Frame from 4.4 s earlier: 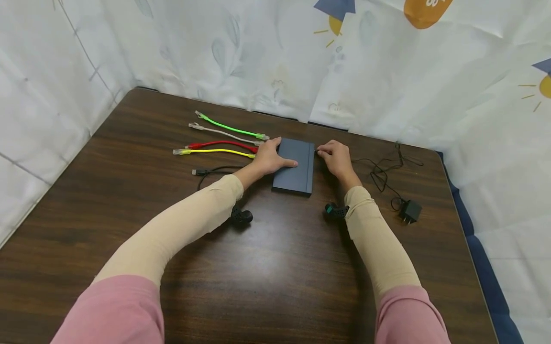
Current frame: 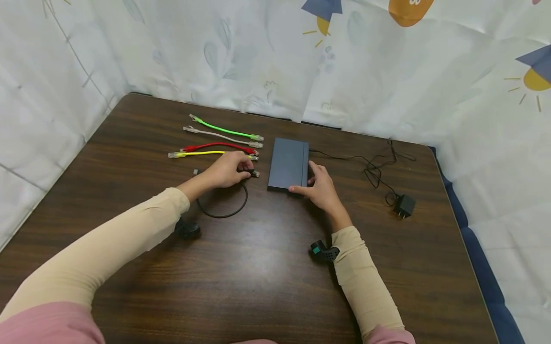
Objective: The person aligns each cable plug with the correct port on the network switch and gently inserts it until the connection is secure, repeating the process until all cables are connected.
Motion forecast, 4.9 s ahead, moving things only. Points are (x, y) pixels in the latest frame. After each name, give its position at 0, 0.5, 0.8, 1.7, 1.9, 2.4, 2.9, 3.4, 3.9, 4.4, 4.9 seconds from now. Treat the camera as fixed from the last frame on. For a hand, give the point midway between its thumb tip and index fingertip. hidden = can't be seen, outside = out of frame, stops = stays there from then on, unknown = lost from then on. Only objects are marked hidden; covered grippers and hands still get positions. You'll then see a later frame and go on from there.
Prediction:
black ethernet cable: (224, 217) (225, 217) (227, 217) (231, 221) stops
left hand: (241, 173) (245, 175) (247, 176) (252, 178) (253, 179) (252, 180) (254, 178) (255, 178) (258, 178) (252, 178) (251, 179)

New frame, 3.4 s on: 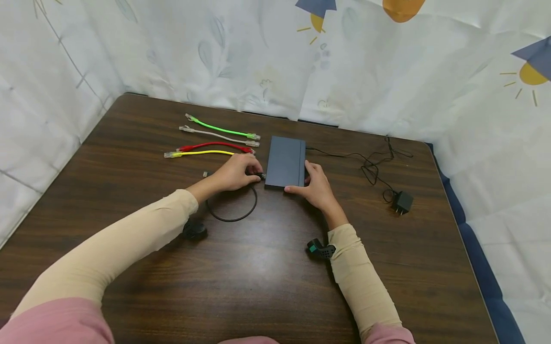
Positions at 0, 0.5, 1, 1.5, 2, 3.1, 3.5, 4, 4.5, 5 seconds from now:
left hand: (252, 177) (254, 177) (248, 177) (247, 178) (249, 179) (248, 177) (244, 176) (235, 165) (232, 157) (234, 157)
right hand: (288, 173) (288, 172) (288, 173) (287, 173) (288, 172) (287, 172) (288, 171) (300, 170) (299, 171) (297, 161)

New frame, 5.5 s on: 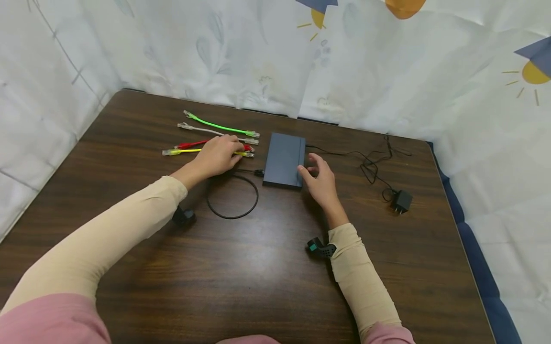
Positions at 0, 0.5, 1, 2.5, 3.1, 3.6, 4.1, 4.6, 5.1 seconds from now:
yellow ethernet cable: (208, 150) (206, 152) (208, 154) (211, 155) (215, 155) (217, 156) (220, 157) stops
left hand: (233, 155) (232, 158) (233, 161) (237, 163) (241, 161) (245, 163) stops
right hand: (296, 160) (294, 161) (294, 161) (293, 162) (290, 162) (285, 168) unknown

